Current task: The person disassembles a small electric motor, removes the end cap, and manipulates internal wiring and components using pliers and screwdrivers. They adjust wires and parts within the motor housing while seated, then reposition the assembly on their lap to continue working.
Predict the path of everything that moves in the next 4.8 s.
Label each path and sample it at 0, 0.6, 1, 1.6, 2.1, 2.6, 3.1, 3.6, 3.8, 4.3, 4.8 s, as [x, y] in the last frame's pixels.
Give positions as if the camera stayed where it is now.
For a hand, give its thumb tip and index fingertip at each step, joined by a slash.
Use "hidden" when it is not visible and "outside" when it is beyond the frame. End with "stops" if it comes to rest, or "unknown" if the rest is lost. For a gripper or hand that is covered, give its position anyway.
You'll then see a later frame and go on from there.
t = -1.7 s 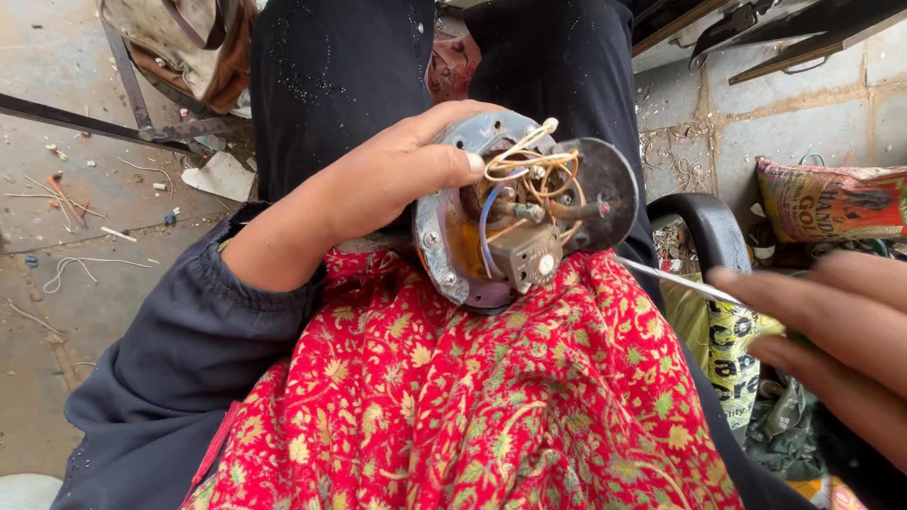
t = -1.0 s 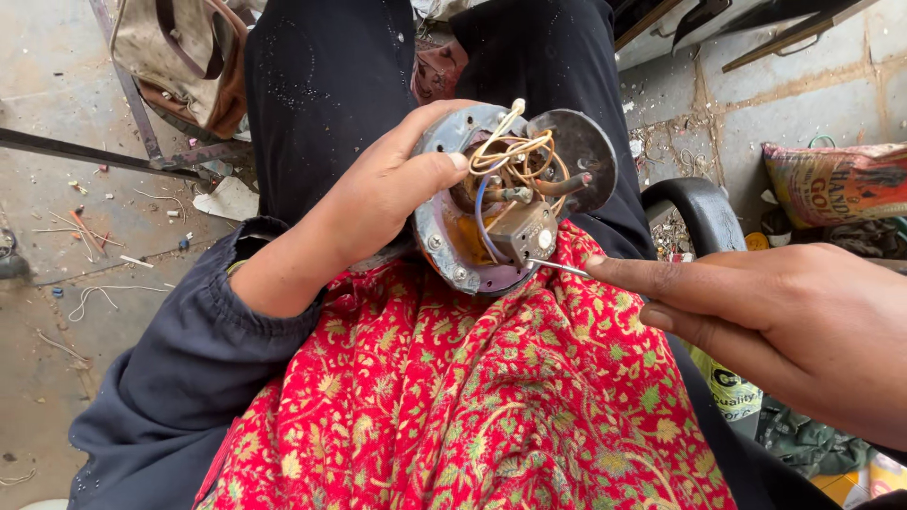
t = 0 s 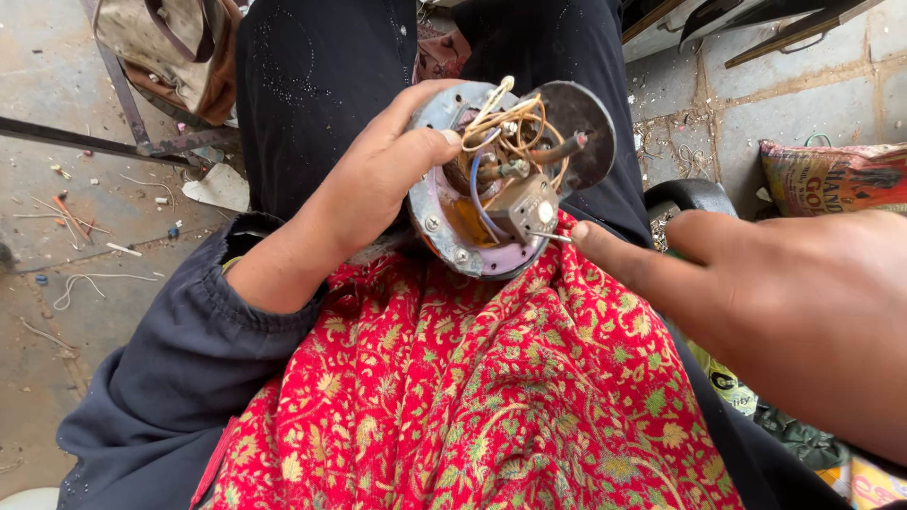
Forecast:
small electric motor with wires: [499, 177] [497, 194] [457, 146] [437, 152] [460, 236] [453, 219] [453, 218] [444, 217] [448, 212] [457, 209] [479, 226]
small green-handled screwdriver: [570, 239] [668, 255] [552, 201] [597, 193] [557, 174] [551, 161] [546, 163] [542, 165] [546, 159] [553, 158] [542, 170]
left hand: [448, 141]/[476, 94] [445, 161]/[476, 106] [384, 98]/[422, 62] [368, 111]/[405, 74] [411, 250]/[443, 128] [347, 130]/[373, 120] [398, 179]/[407, 133] [368, 139]/[396, 125] [367, 148]/[395, 124] [378, 163]/[389, 122] [458, 293]/[471, 192]
right hand: [703, 319]/[598, 239] [709, 315]/[664, 236] [576, 228]/[553, 184] [603, 219]/[599, 175] [558, 251]/[550, 145] [549, 223]/[535, 144] [548, 231]/[538, 151] [546, 243]/[532, 151] [549, 235]/[533, 147] [556, 223]/[538, 141] [544, 244]/[529, 156]

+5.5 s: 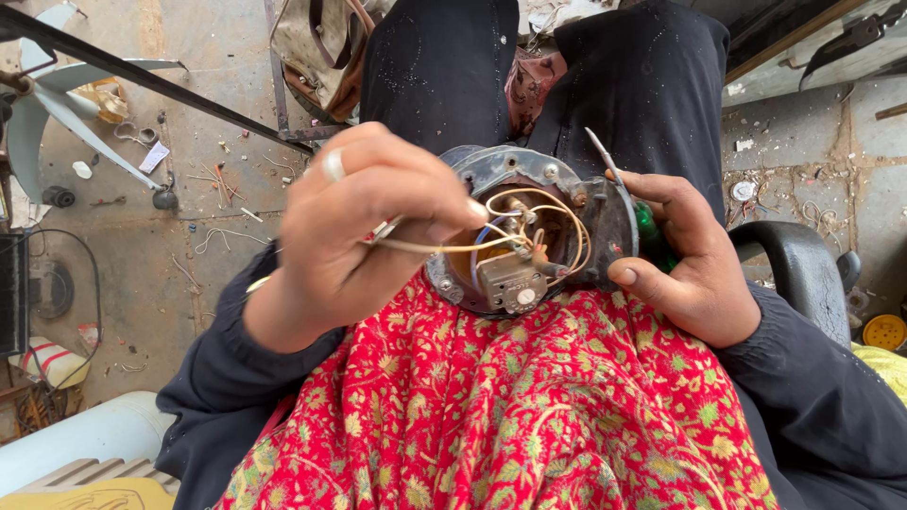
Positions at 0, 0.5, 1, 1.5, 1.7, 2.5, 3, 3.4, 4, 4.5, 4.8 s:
small electric motor with wires: [522, 231] [522, 238] [524, 232] [525, 246] [524, 246] [519, 258] stops
small green-handled screwdriver: [628, 194] [623, 208] [718, 323] [653, 279] [652, 278] [629, 259] [617, 256] [627, 186] outside outside outside
left hand: [459, 221]/[464, 213] [534, 200]/[568, 174] [538, 188]/[581, 167] [540, 200]/[578, 210] [540, 199]/[578, 210] [567, 236]/[575, 226] [549, 241]/[565, 226] [538, 220]/[548, 206] [529, 200]/[539, 196] stops
right hand: [616, 274]/[620, 183] [621, 265]/[627, 176] [749, 345]/[737, 290] [705, 319]/[679, 276] [708, 322]/[677, 279] [744, 350]/[647, 248] [724, 327]/[654, 238] [722, 210]/[668, 160] outside outside outside

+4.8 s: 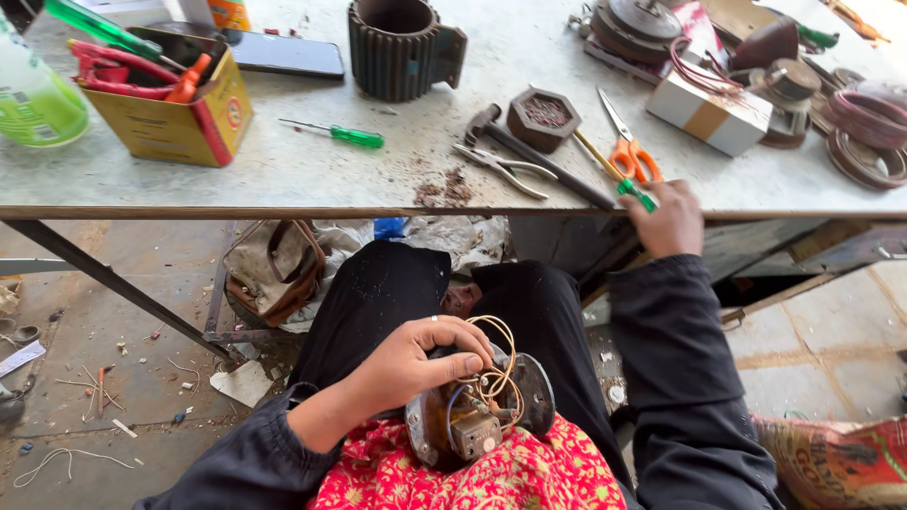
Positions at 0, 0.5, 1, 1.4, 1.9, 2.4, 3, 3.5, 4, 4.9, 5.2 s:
long screwdriver with yellow shaft and green handle: [607, 166] [614, 198] [627, 252] [646, 331] [626, 390] [623, 385] [612, 391] [591, 350] [590, 349] [623, 347] [724, 344]
left hand: [478, 366]/[485, 365] [476, 380]/[474, 293] [473, 352]/[498, 339] [473, 347]/[494, 334] [476, 349]/[499, 336] [481, 348]/[501, 336] [514, 395]/[538, 388] [516, 387]/[534, 376] [514, 388]/[529, 372] [507, 380]/[515, 367] [496, 378]/[509, 374]

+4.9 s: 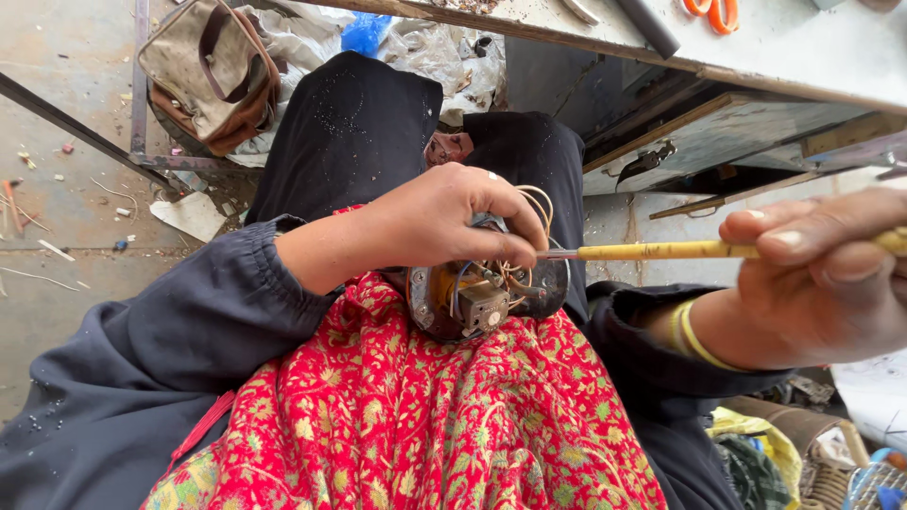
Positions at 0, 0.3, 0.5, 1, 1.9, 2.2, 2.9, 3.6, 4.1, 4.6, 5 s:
small electric motor with wires: [479, 283] [484, 286] [486, 286] [509, 273] [510, 277] [504, 277] [505, 279] [517, 278] [513, 272] [519, 276] [498, 277]
long screwdriver with yellow shaft and green handle: [737, 249] [835, 254] [655, 166] [560, 149] [556, 155] [554, 157] [553, 160] [554, 162] [552, 167] [548, 170] [565, 173]
left hand: [526, 265]/[537, 249] [513, 260]/[529, 257] [503, 259]/[518, 250] [509, 258]/[512, 247] [504, 265]/[518, 256] [511, 258]/[509, 248] [511, 264]/[509, 251] [515, 262]/[500, 257] [507, 243]/[508, 224] [511, 257]/[521, 229] [480, 274]/[491, 251]
right hand: [868, 255]/[814, 229] [883, 292]/[881, 290] [631, 202]/[643, 167] [537, 183]/[527, 170] [535, 187]/[523, 173] [534, 187]/[522, 176] [534, 189]/[522, 178] [536, 192]/[522, 178] [534, 196]/[522, 182] [533, 198]/[521, 185] [547, 198]/[536, 184]

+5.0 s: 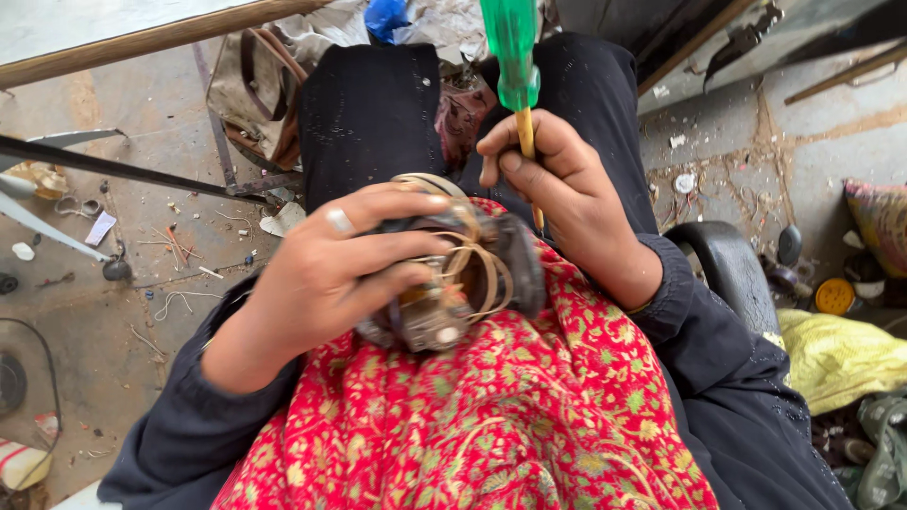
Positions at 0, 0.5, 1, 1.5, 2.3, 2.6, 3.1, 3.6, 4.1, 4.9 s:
small electric motor with wires: [446, 276] [382, 279] [411, 285] [415, 285] [298, 246] [297, 249] [285, 240] [295, 228] [305, 225] [306, 257]
long screwdriver with yellow shaft and green handle: [523, 122] [541, 114] [529, 104] [521, 104] [529, 103] [508, 108] [445, 171] [424, 166] [428, 165] outside
left hand: [423, 277]/[433, 247] [340, 290]/[352, 259] [398, 304]/[400, 275] [387, 294]/[400, 270] [227, 238]/[223, 218] [233, 232]/[221, 216] [235, 219]/[230, 201] [239, 219]/[238, 196] [251, 220]/[246, 189] [263, 247]/[261, 215]
right hand: [508, 158]/[488, 146] [521, 154]/[501, 140] [512, 146]/[493, 129] [505, 151]/[490, 132] [514, 149]/[497, 126] [493, 163]/[477, 140] [473, 209]/[470, 214] [445, 215]/[447, 195] [458, 215]/[462, 198] outside

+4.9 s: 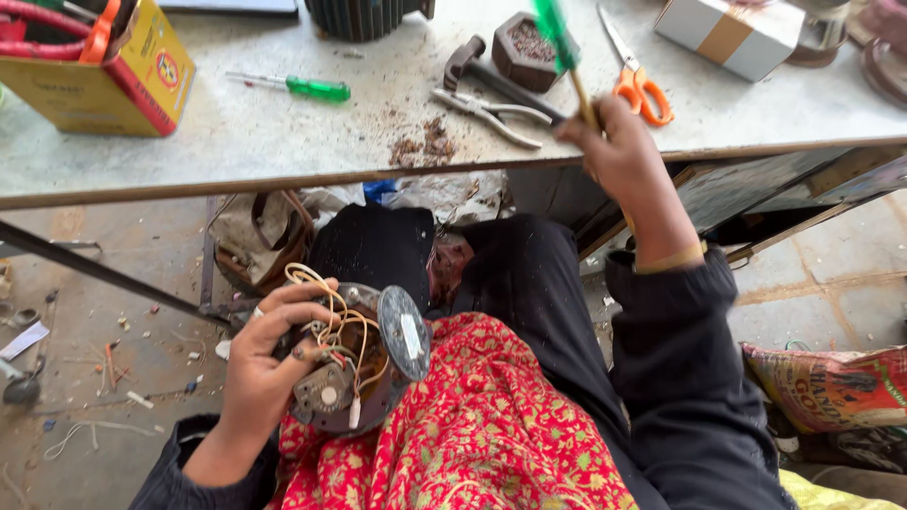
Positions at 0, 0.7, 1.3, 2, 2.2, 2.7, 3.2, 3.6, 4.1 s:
small electric motor with wires: [354, 357] [353, 357] [352, 356] [354, 360] [353, 360] [355, 361] [353, 358] [403, 358] [431, 363]
long screwdriver with yellow shaft and green handle: [578, 85] [580, 14] [572, 6] outside [548, 6] outside outside [632, 232] [621, 294]
left hand: [322, 347]/[331, 321] [322, 343]/[329, 321] [320, 342]/[330, 322] [325, 348]/[332, 324] [329, 347]/[332, 323] [325, 344]/[333, 323] [314, 346]/[328, 321] [374, 345]/[401, 321] [419, 365]/[444, 338]
right hand: [571, 125]/[574, 126] [565, 29]/[568, 31] [573, 33]/[576, 30] [542, 21]/[542, 20] [547, 31]/[545, 30] [552, 31]/[559, 30] [568, 25]/[568, 12] [670, 177]/[668, 168] [695, 259]/[705, 254]

